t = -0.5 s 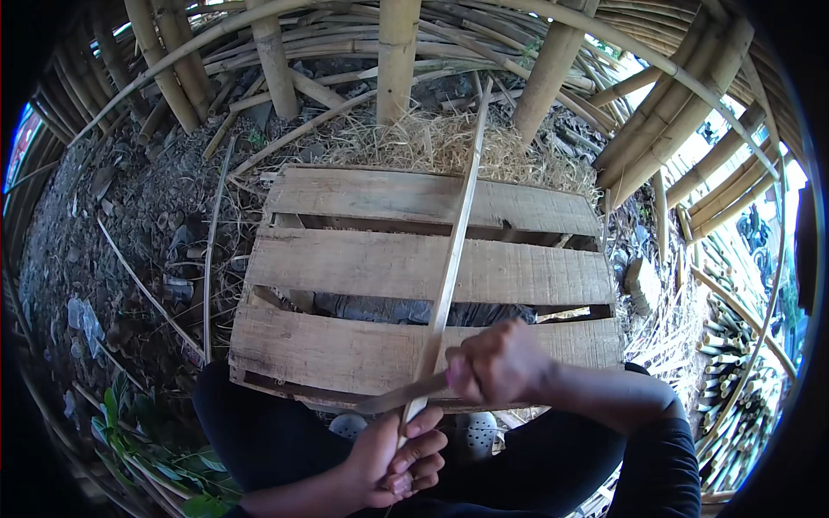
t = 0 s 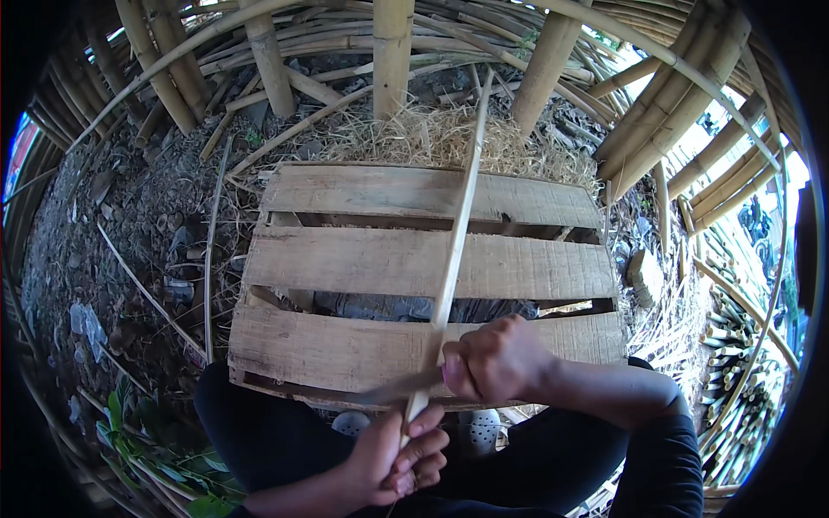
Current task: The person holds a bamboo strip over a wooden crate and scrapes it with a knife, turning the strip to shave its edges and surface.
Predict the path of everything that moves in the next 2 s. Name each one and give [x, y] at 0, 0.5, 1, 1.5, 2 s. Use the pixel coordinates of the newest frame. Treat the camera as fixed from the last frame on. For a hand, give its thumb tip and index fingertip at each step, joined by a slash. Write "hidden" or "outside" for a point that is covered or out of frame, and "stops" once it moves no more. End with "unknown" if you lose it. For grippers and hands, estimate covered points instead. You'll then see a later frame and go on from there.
knife: [408, 385] [419, 330] [457, 250] [427, 335] [424, 368]
right hand: [447, 352]/[480, 366] [454, 316]/[479, 336] [488, 258]/[505, 265] [464, 313]/[481, 318] [460, 321]/[485, 335]

